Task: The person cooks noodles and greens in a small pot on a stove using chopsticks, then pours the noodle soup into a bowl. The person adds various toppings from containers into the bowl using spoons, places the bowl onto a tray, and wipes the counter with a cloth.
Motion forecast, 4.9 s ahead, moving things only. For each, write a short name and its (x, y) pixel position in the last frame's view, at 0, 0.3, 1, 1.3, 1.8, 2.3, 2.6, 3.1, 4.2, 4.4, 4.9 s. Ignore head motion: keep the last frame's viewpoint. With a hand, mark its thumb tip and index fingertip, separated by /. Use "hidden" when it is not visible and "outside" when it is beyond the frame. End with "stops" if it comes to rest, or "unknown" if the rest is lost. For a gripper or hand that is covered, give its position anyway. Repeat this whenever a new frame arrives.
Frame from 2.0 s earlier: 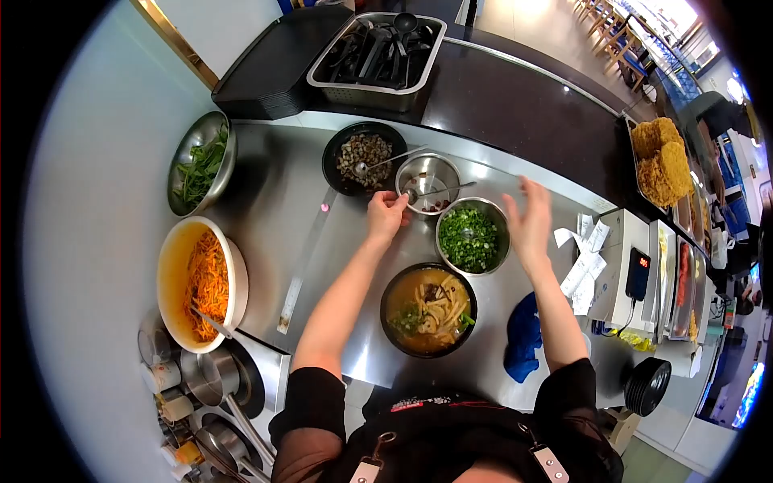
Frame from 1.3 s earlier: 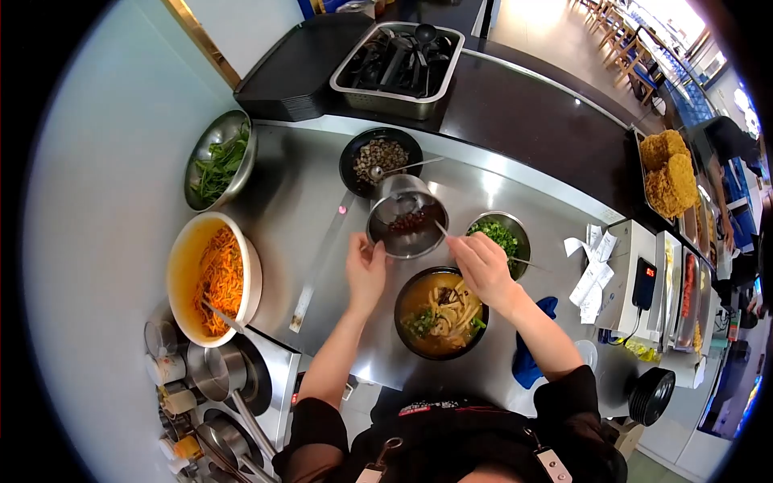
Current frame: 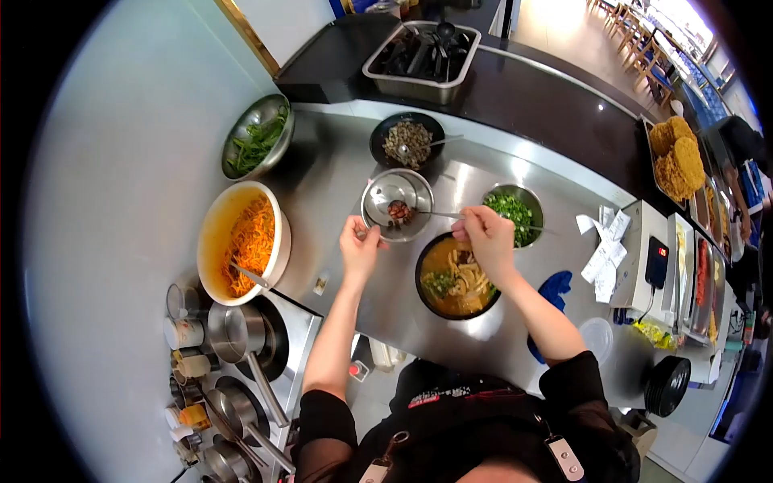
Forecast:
steel canister for peanuts: (397, 204) (396, 210) (434, 199) (463, 178) (472, 170) stops
long-handled steel spoon: (426, 214) (467, 262) (459, 214) (473, 182) stops
long-handled steel spoon: (428, 145) (428, 145) (428, 145) (428, 145) (424, 143) (408, 133) (414, 141) (429, 137) (429, 139) (430, 139) (466, 241)
left hand: (377, 227)/(370, 227) (378, 232)/(370, 234) (416, 216)/(409, 216) (447, 189)/(441, 189) (383, 164)/(378, 164) (384, 165)/(379, 161) (384, 164)/(378, 160) (383, 165)/(378, 160) (383, 164)/(379, 159) (383, 163)/(377, 160) (369, 222)/(361, 215)
right hand: (468, 215)/(462, 216) (515, 276)/(511, 271) (490, 209)/(491, 200) (479, 140)/(488, 125) (448, 137)/(454, 132) (417, 128)/(416, 125) (420, 145)/(418, 139) (447, 125)/(441, 129) (448, 128)/(442, 132) (454, 128)/(447, 132) (508, 236)/(499, 239)

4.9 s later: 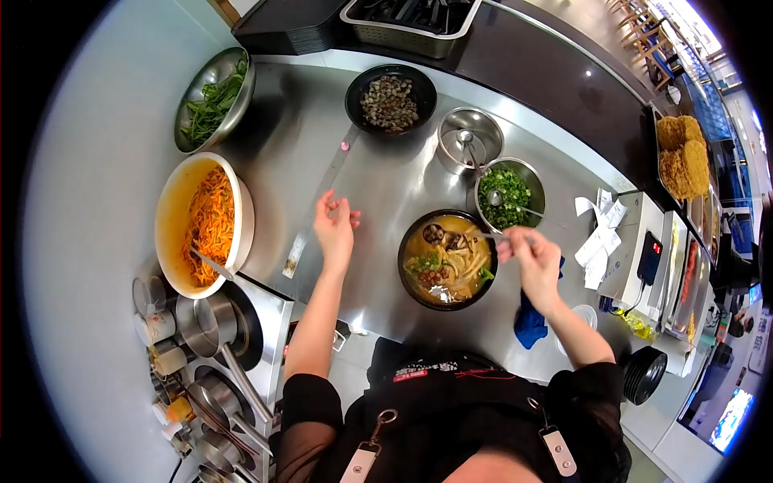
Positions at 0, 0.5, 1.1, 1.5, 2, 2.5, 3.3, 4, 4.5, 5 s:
long-handled steel spoon: (464, 234) (461, 164) hidden hidden hidden hidden hidden hidden (402, 114) (402, 114)
black serving tray: hidden hidden outside outside outside (568, 5) (584, 88) (570, 83) stops
left hand: (344, 200)/(334, 191) (331, 194)/(324, 184) (332, 10)/(327, 13) (341, 5)/(334, 8) outside (486, 10)/(488, 10) (537, 98)/(537, 88) (341, 244)/(346, 244) (388, 246)/(407, 246) (382, 251)/(412, 257)
right hand: (516, 235)/(504, 235) (514, 181)/(503, 174) (492, 192)/(487, 186) (545, 225)/(533, 220) (574, 254)/(564, 245) (609, 274)/(604, 264) (602, 295)/(596, 287) (552, 313)/(546, 310) (519, 263)/(492, 256) (531, 274)/(498, 266)

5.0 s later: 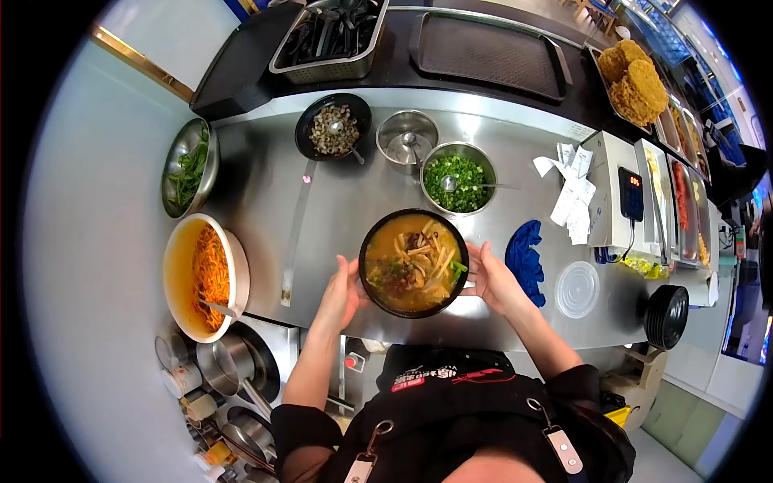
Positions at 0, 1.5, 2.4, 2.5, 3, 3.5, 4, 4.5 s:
black bowl of noodle soup: (413, 263) (496, 38) stops
black plastic soup ladle: hidden hidden (340, 8) (340, 2) (465, 5) (483, 41) stops
blue cloth: (525, 262) (525, 262) (525, 262) (525, 262) (525, 262) (525, 262) (524, 262) (514, 250)
left hand: (338, 255)/(374, 256) (459, 1)/(475, 27) (343, 13)/(340, 20) (342, 8)/(341, 15) (463, 27)/(464, 35) (478, 44)/(485, 65) (427, 213)/(421, 208) (438, 185)/(436, 184)
right hand: (487, 241)/(459, 244) (552, 31)/(527, 44) (524, 49)/(516, 57) (518, 52)/(511, 60) (496, 70)/(488, 79) (541, 138)/(530, 143) (533, 271)/(539, 254) (504, 247)/(516, 224)

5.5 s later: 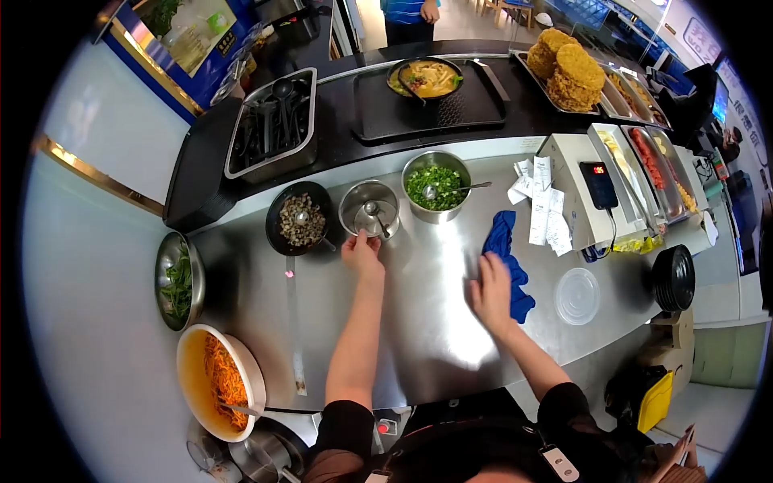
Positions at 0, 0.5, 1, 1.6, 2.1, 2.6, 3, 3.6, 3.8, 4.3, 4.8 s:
steel canister for peanuts: (370, 210) (445, 271) (575, 279) (690, 247) (699, 248) (690, 249) (687, 254) (689, 243) (686, 233) (669, 259) (521, 327)
long-handled steel spoon: (378, 220) (451, 273) (584, 298) (688, 317) (685, 305) (691, 299) (684, 276) (688, 273) (696, 284) (680, 282) (589, 324)
left hand: (359, 229)/(358, 234) (433, 298)/(427, 300) (571, 307)/(565, 310) (689, 268)/(686, 274) (699, 269)/(698, 271) (694, 269)/(694, 273) (690, 270)/(689, 273) (692, 261)/(690, 264) (688, 251)/(687, 255) (679, 276)/(678, 279) (528, 358)/(524, 368)
right hand: (475, 283)/(484, 260) (466, 304)/(462, 309) (609, 347)/(602, 347) (691, 348)/(688, 348) (692, 338)/(690, 338) (698, 332)/(695, 331) (698, 309)/(700, 307) (701, 309)/(704, 306) (705, 319)/(708, 316) (704, 317)/(699, 319) (641, 342)/(632, 347)

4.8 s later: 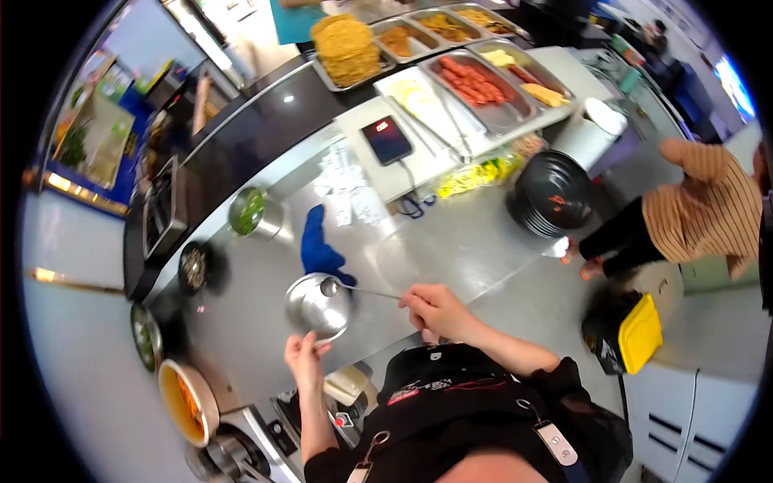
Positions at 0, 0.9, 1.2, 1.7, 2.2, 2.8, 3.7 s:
steel canister for peanuts: (318, 307) (280, 297) (284, 296) (284, 296) (284, 296) hidden hidden
long-handled steel spoon: (360, 291) (561, 213) (561, 213) (561, 213) hidden hidden hidden
left hand: (309, 334)/(306, 343) (274, 320)/(286, 321) (425, 353)/(409, 357) (437, 438)/(430, 443) (426, 475)/(420, 475) (526, 476)/(530, 471) (568, 457)/(565, 452)
right hand: (411, 301)/(404, 308) (594, 269)/(577, 270) (515, 360)/(526, 347) (528, 336)/(534, 337) (390, 409)/(393, 406) outside outside

